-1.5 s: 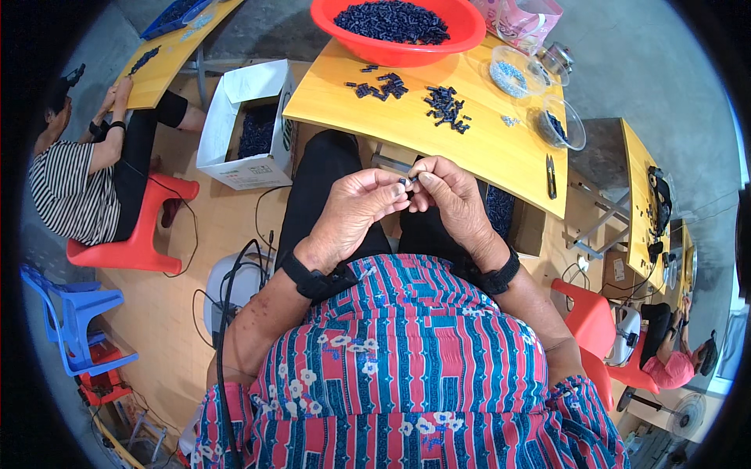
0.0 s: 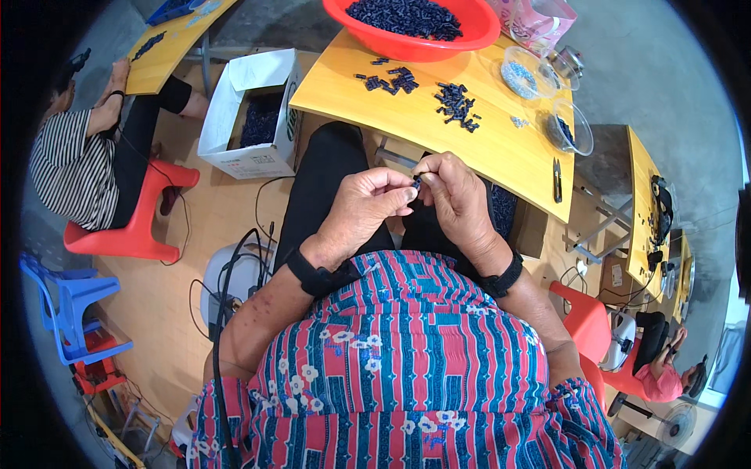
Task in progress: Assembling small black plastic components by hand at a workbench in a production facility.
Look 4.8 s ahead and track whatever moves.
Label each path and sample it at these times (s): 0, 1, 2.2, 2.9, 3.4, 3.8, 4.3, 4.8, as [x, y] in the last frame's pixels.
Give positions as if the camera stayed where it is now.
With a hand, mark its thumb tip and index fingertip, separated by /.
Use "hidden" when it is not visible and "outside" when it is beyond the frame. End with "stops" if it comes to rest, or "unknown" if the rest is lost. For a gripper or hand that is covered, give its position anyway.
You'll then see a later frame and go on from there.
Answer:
small black plastic cap: [415, 185] [411, 184] [414, 184] [414, 175] [419, 167] [424, 140] hidden hidden
small black plastic stem: [418, 178] [412, 179] [416, 181] [417, 170] [420, 165] [427, 138] hidden hidden
left hand: [410, 192]/[414, 187] [408, 190]/[412, 184] [407, 190]/[413, 185] [408, 180]/[412, 177] [417, 177]/[419, 174] [420, 149]/[418, 143] [419, 143]/[419, 133] [417, 138]/[415, 131]
right hand: [424, 178]/[422, 172] [418, 182]/[412, 174] [422, 179]/[413, 174] [429, 171]/[418, 163] [426, 168]/[420, 162] [460, 115]/[439, 113] [407, 96]/[388, 95] [400, 108]/[385, 101]

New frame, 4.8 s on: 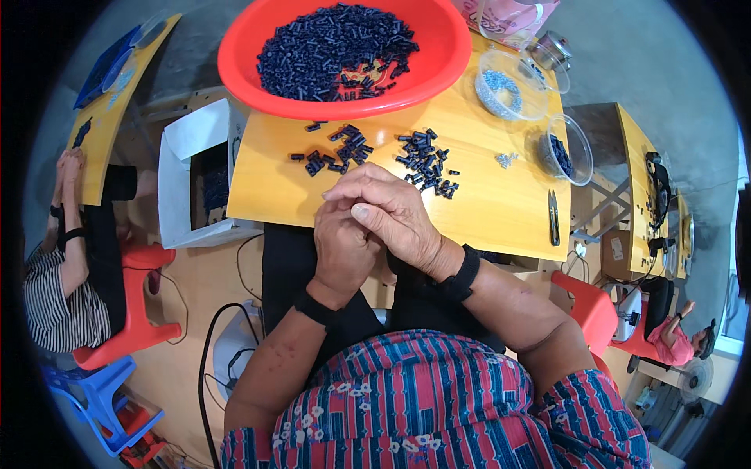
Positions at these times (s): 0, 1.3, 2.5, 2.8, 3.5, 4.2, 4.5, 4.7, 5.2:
right hand: [353, 215]/[333, 200] [423, 152]/[382, 154] [353, 203]/[340, 188] [349, 219]/[335, 197] [343, 238]/[334, 208] [335, 250]/[331, 204] [333, 255]/[328, 203] [333, 255]/[330, 202] [329, 251]/[329, 199]

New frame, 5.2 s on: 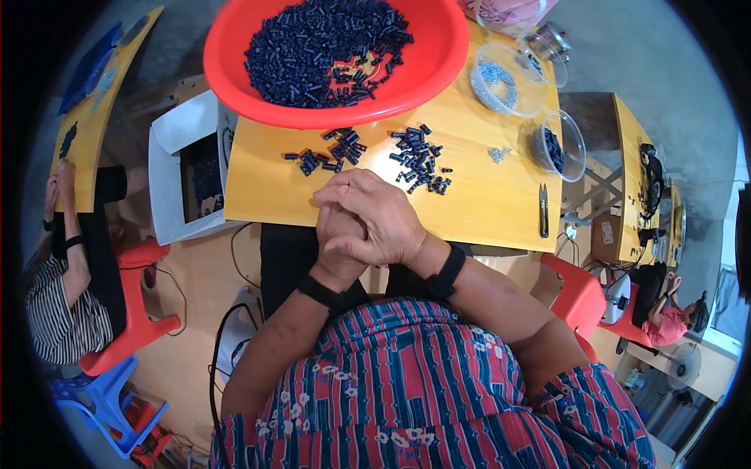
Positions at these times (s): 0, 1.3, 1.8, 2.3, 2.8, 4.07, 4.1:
small black plastic cap: hidden [392, 237] [503, 153] hidden hidden hidden hidden
small black plastic stem: hidden [390, 232] [505, 150] hidden hidden hidden hidden
left hand: [386, 217]/[384, 200] [377, 240]/[390, 236] [365, 254]/[377, 243] [372, 252]/[383, 240] [365, 255]/[374, 242] [375, 258]/[383, 246] [375, 259]/[383, 247]
right hand: [326, 249]/[324, 198] [395, 251]/[386, 229] [499, 165]/[503, 144] [513, 163]/[512, 150] [450, 184]/[449, 178] [454, 180]/[454, 169] [454, 180]/[453, 170]

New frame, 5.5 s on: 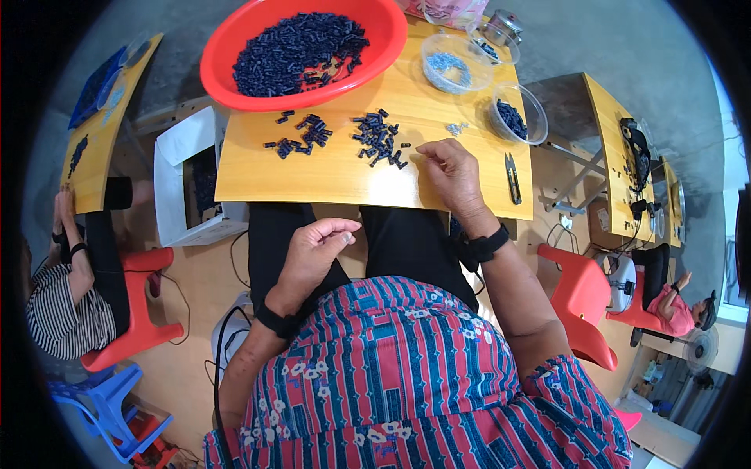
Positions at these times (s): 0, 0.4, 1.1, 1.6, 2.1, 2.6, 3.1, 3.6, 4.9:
small black plastic cap: hidden hidden [406, 155] [364, 210] [353, 221] [350, 222] stops
right hand: [429, 160]/[423, 150] [416, 155]/[406, 149] [416, 158]/[413, 151] [372, 217]/[368, 212] [359, 228]/[356, 226] [394, 205]/[398, 204] [464, 145]/[467, 138] [463, 144]/[464, 140] [460, 145]/[458, 144]

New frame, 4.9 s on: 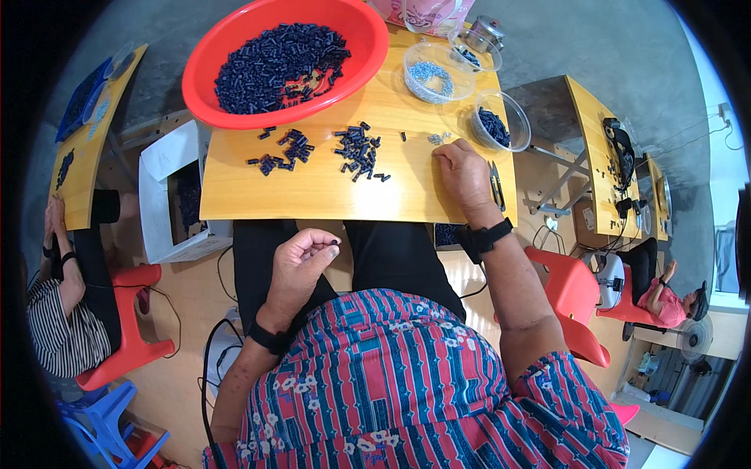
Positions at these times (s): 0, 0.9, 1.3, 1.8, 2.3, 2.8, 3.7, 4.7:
right hand: [441, 156]/[439, 154] [357, 233]/[352, 227] [360, 237]/[352, 230] [354, 246]/[342, 240] [348, 239]/[340, 234] [351, 248]/[340, 242] [392, 179]/[391, 176] [405, 193]/[392, 188]

